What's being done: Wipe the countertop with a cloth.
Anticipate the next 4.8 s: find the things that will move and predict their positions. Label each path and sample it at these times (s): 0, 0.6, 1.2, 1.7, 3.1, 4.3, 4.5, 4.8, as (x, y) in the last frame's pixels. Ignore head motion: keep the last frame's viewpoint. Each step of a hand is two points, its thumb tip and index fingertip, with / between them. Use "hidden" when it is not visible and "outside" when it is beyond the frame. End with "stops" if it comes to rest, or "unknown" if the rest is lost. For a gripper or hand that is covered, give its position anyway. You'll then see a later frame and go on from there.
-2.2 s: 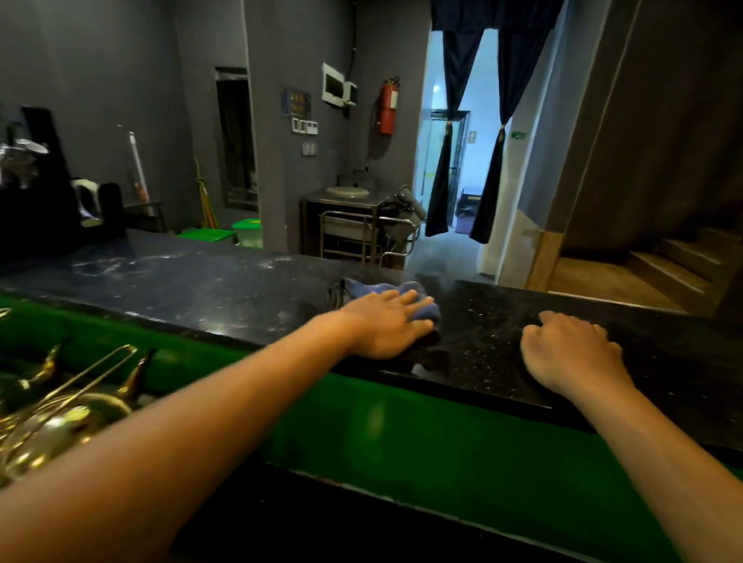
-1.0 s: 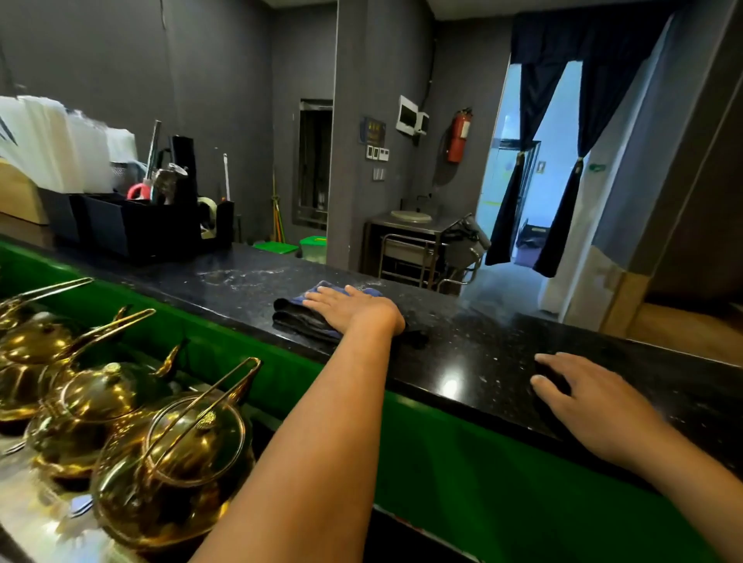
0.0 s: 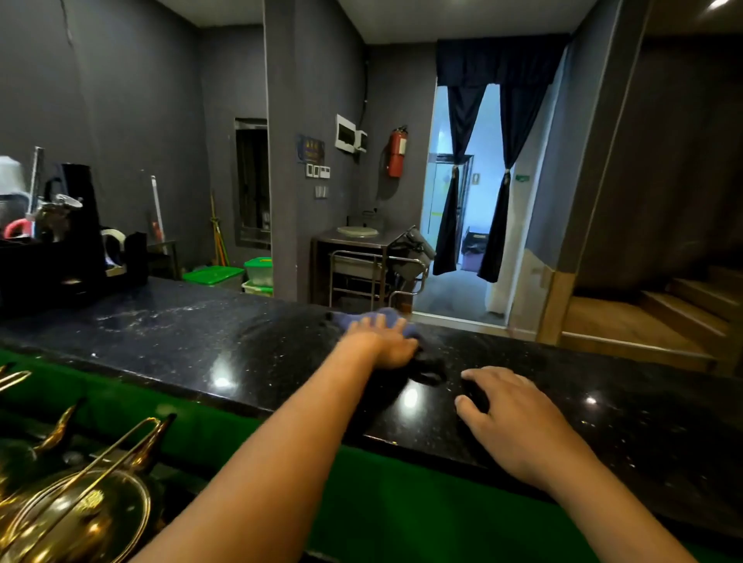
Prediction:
blue cloth: (374, 325) (430, 333) (380, 354) (257, 337) (193, 294) (306, 309) (300, 307) (300, 347)
left hand: (410, 341)/(399, 320) (450, 353)/(457, 336) (400, 384)/(403, 361) (270, 352)/(285, 336) (244, 302)/(233, 294) (313, 323)/(324, 312) (319, 319)/(323, 305) (337, 321)/(318, 353)
right hand: (456, 390)/(459, 365) (469, 378)/(465, 366) (467, 385)/(478, 362) (321, 332)/(331, 324) (270, 313)/(285, 316) (351, 311)/(364, 311) (377, 305)/(394, 304) (380, 290)/(399, 287)

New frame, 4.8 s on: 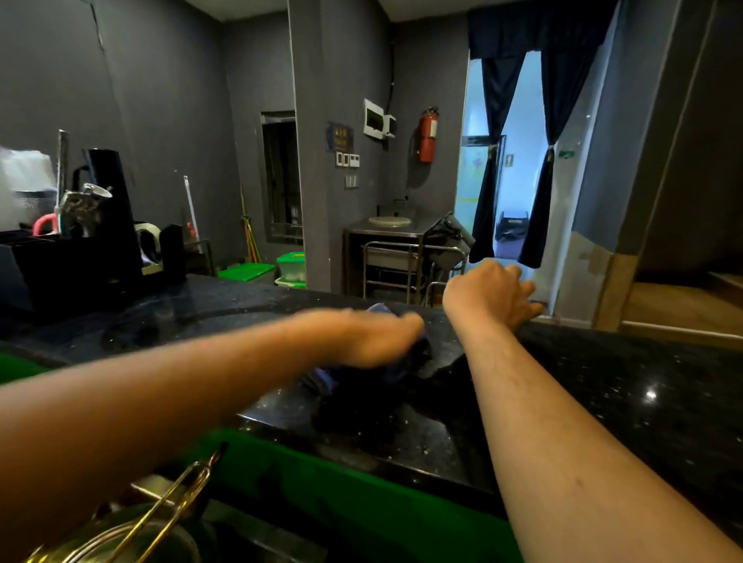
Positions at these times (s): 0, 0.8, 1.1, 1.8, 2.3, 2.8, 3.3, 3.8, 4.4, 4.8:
blue cloth: (369, 354) (359, 299) (322, 315) (121, 327) (169, 295) (264, 286) (267, 282) (265, 284) (229, 308) (224, 344)
left hand: (416, 321)/(390, 360) (360, 301)/(350, 291) (328, 328)/(325, 300) (136, 325)/(90, 334) (186, 330)/(163, 322) (269, 290)/(263, 279) (270, 287)/(278, 283) (271, 284)/(255, 274) (262, 321)/(239, 295) (158, 428)/(222, 350)
right hand: (461, 279)/(483, 274) (421, 296)/(413, 293) (368, 314)/(348, 315) (333, 338)/(323, 325) (268, 336)/(281, 328) (278, 348)/(295, 312) (279, 349)/(297, 313) (277, 348)/(297, 313) (321, 312)/(320, 314) (271, 360)/(268, 324)

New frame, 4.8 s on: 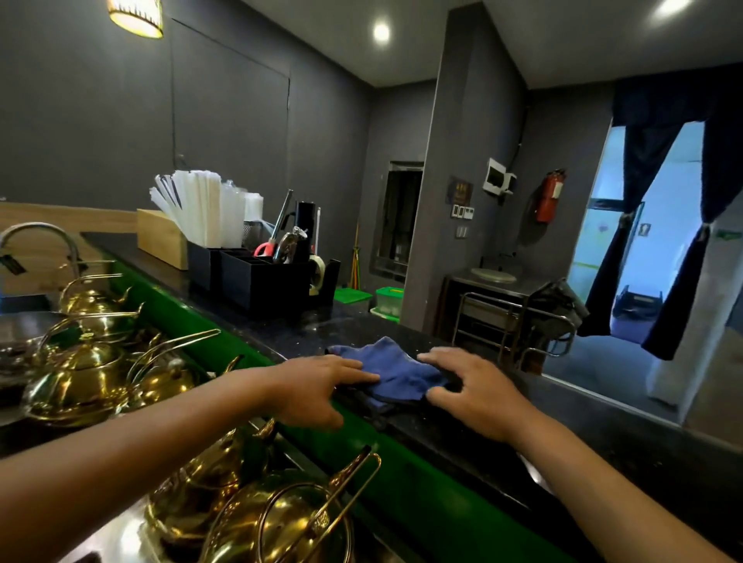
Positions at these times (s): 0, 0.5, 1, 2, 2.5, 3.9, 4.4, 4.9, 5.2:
blue cloth: (389, 370) (360, 356) (363, 360) (341, 350) (401, 367) (543, 428) (493, 383) (556, 462) (646, 486)
left hand: (338, 419)/(383, 374) (352, 327)/(366, 325) (337, 307)/(336, 282) (293, 341)/(276, 332) (317, 333)/(302, 331) (428, 396)/(437, 382) (446, 388)/(447, 373) (471, 393)/(475, 392) (513, 438)/(523, 427)
right hand: (428, 394)/(417, 363) (370, 375)/(362, 349) (407, 322)/(413, 330) (341, 351)/(339, 334) (398, 366)/(397, 348) (548, 440)/(532, 404) (491, 383)/(495, 367) (560, 465)/(553, 426) (625, 482)/(631, 447)

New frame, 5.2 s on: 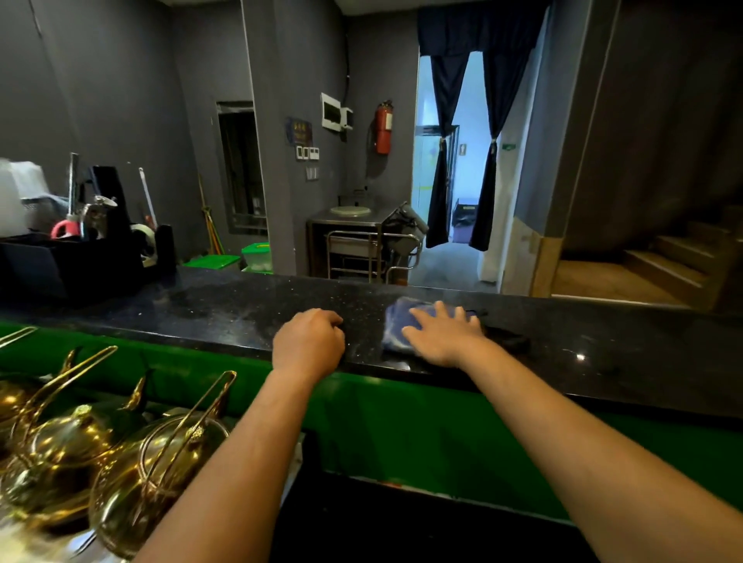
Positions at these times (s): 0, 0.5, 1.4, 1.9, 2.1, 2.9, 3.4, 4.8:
blue cloth: (418, 325) (378, 342) (312, 350) (362, 301) (377, 295) (475, 357) (524, 353) outside
left hand: (334, 324)/(343, 316) (318, 322)/(335, 314) (226, 319)/(242, 307) (322, 315)/(315, 307) (328, 318)/(325, 316) (418, 340)/(432, 327) (461, 338)/(469, 315) (644, 361)/(647, 355)
right hand: (404, 327)/(412, 306) (366, 352)/(371, 321) (317, 345)/(305, 322) (362, 301)/(365, 286) (373, 294)/(381, 285) (466, 366)/(453, 340) (532, 350)/(510, 331) outside/(719, 338)

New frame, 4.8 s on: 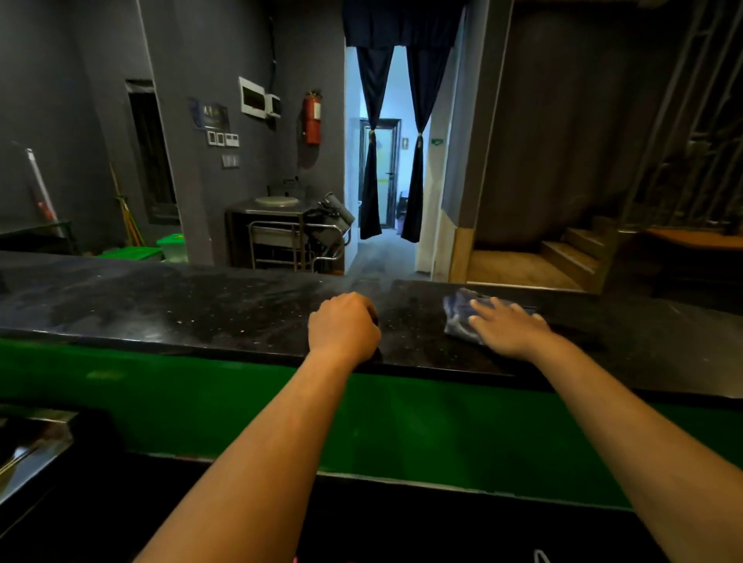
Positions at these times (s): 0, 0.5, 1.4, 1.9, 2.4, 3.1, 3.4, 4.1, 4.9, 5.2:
blue cloth: (476, 316) (393, 307) (468, 347) (556, 329) (568, 320) (556, 309) (574, 327) (739, 358) (694, 311) outside
left hand: (365, 323)/(378, 318) (369, 315)/(371, 304) (371, 315)/(375, 318) (446, 327)/(455, 324) (508, 330)/(511, 330) (499, 333)/(500, 338) (517, 327)/(521, 321) (632, 330)/(621, 333) (696, 340)/(678, 338) (699, 346)/(684, 341)
right hand: (470, 315)/(469, 304) (387, 305)/(380, 290) (474, 347)/(460, 322) (551, 328)/(547, 318) (561, 318)/(546, 302) (563, 308)/(547, 298) (570, 329)/(552, 315) (728, 352)/(716, 334) (687, 308)/(684, 298) outside

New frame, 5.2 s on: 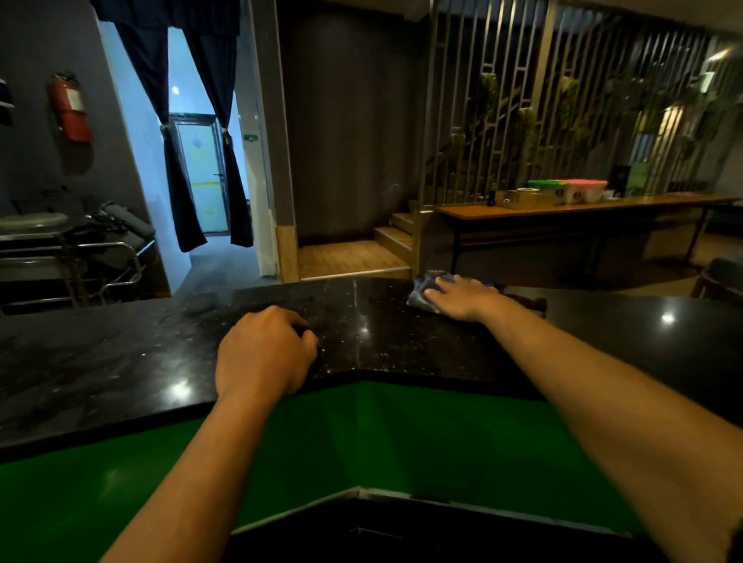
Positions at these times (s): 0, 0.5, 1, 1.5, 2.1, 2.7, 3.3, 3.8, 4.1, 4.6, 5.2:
blue cloth: (437, 293) (471, 334) (535, 345) (523, 296) (665, 343) (674, 320) (649, 326) (532, 319) (504, 356) outside outside
left hand: (310, 325)/(309, 322) (385, 333)/(386, 334) (471, 324)/(476, 312) (480, 320)/(477, 322) (555, 330)/(541, 335) (630, 337)/(614, 335) (568, 343)/(581, 335) (444, 360)/(443, 350) (398, 397)/(420, 375) outside outside
right hand: (417, 285)/(436, 277) (465, 338)/(462, 313) (532, 345)/(511, 322) (525, 299)/(523, 289) (655, 340)/(650, 317) (667, 315)/(662, 304) (642, 324)/(651, 307) (505, 320)/(533, 305) (487, 422)/(494, 325) outside outside

